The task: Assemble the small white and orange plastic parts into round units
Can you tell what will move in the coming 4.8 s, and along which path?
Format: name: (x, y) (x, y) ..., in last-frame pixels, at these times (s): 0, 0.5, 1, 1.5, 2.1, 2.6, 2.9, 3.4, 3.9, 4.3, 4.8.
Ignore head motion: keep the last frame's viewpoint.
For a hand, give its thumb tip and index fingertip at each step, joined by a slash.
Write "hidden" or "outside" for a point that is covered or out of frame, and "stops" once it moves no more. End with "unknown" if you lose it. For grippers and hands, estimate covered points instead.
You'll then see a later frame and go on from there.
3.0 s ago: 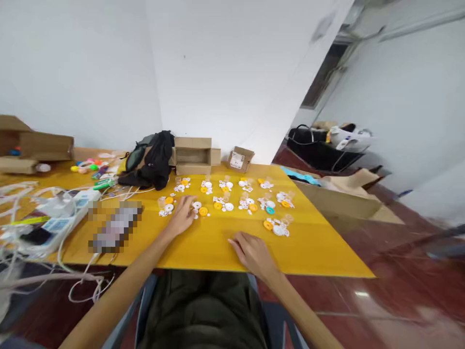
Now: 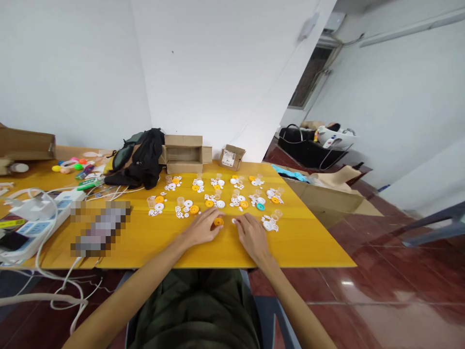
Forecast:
large white plastic disc: (269, 225) (269, 225) (269, 225) (269, 225) (257, 227) (257, 227) (257, 227) (256, 226) (251, 230) (243, 230) (244, 228)
small white plastic gear: (233, 221) (223, 226) stops
left hand: (219, 225)/(226, 218) (218, 219)/(222, 209) (219, 219)/(224, 209) (219, 219)/(224, 210) (221, 228)/(227, 223) (222, 228)/(224, 231) stops
right hand: (237, 220)/(233, 224) (226, 225)/(222, 228) (225, 228)/(221, 228) (236, 231)/(232, 226) (257, 228)/(254, 227) (272, 218)/(271, 213) (270, 218)/(267, 216) (256, 229)/(256, 224) (250, 232)/(248, 226) (242, 232)/(240, 227) (246, 231)/(242, 229)

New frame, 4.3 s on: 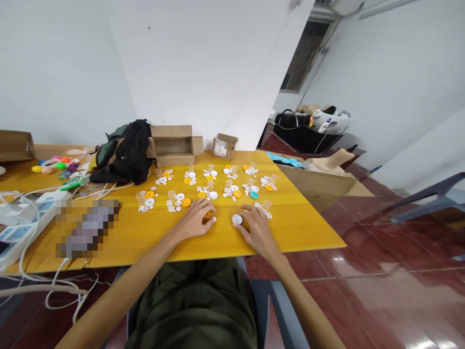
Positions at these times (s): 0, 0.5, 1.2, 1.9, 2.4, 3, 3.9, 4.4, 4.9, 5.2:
small white plastic gear: (214, 219) (215, 219) (202, 205) (205, 215) hidden hidden hidden hidden hidden hidden
left hand: (211, 219)/(215, 217) (213, 219)/(216, 219) (203, 206)/(205, 207) (203, 217)/(209, 208) (198, 215)/(205, 206) (201, 217)/(209, 214) (207, 220)/(212, 213) stops
right hand: (236, 222)/(234, 217) (240, 221)/(236, 219) (208, 219)/(204, 213) (209, 215)/(207, 213) (206, 216)/(203, 215) (207, 218)/(204, 216) (214, 220)/(212, 211) (239, 219)/(238, 216) (231, 218)/(229, 215) (228, 220)/(226, 221)

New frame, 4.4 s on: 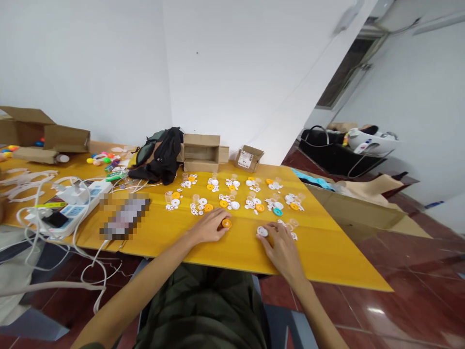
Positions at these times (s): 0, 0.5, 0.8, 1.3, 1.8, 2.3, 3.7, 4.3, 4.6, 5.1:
large white plastic disc: (262, 232) (254, 230) (249, 230) (250, 229) stops
right hand: (259, 232)/(258, 230) (251, 230)/(249, 227) (248, 232)/(246, 232) (250, 230)/(251, 236) (248, 231)/(251, 237) (248, 231)/(252, 236) (248, 227)/(249, 231) (241, 222)/(242, 227) (264, 222)/(259, 225) (269, 227)/(264, 228)

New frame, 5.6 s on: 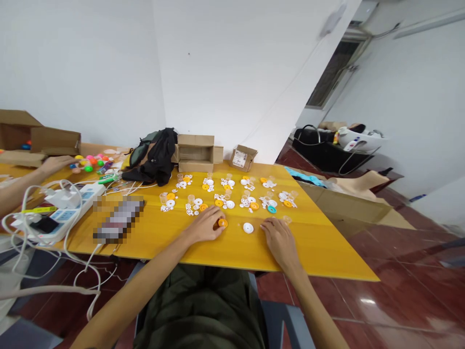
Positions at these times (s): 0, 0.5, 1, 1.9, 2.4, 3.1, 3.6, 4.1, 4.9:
small white plastic gear: hidden hidden (260, 226) (258, 227) (253, 221) hidden hidden (227, 226) (226, 225)
right hand: (263, 224)/(258, 227) (258, 223)/(252, 223) (263, 226)/(259, 227) (260, 223)/(257, 229) (256, 219)/(252, 223) (228, 224)/(224, 226) (230, 224)/(224, 227) (229, 224)/(223, 227) (239, 221)/(229, 223)

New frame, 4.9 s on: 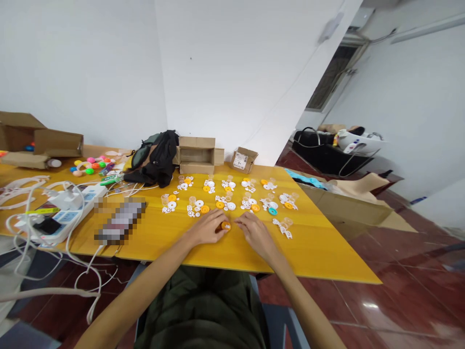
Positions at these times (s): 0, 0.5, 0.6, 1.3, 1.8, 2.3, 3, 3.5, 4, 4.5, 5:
small white plastic gear: hidden hidden hidden hidden hidden hidden hidden hidden (270, 228) (266, 232) (246, 236)
right hand: (240, 223)/(230, 225) (249, 229)/(244, 225) (249, 229)/(244, 227) (243, 226)/(235, 230) (252, 224)/(245, 225) (275, 224)/(267, 226) (274, 226)/(269, 226) (274, 227)/(266, 228) (272, 227)/(268, 229) (269, 229)/(265, 233) (248, 233)/(244, 238)

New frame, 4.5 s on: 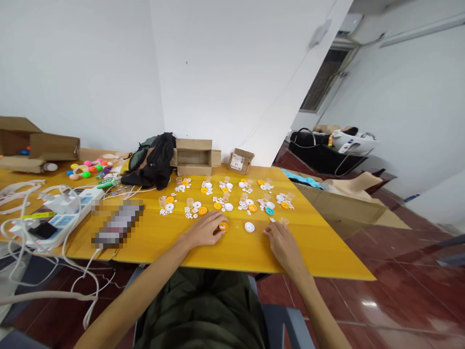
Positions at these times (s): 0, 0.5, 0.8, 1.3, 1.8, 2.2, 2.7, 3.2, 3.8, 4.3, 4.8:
small white plastic gear: (264, 232) (244, 236) (230, 230) (228, 227) hidden hidden hidden hidden hidden hidden hidden
right hand: (266, 229)/(263, 233) (246, 234)/(242, 238) (230, 227)/(228, 232) (229, 227)/(227, 230) (229, 225)/(223, 229) (229, 224)/(223, 229) (233, 227)/(223, 229) (243, 226)/(235, 228) (238, 229)/(230, 229) (230, 226)/(223, 229) (228, 226)/(222, 230)

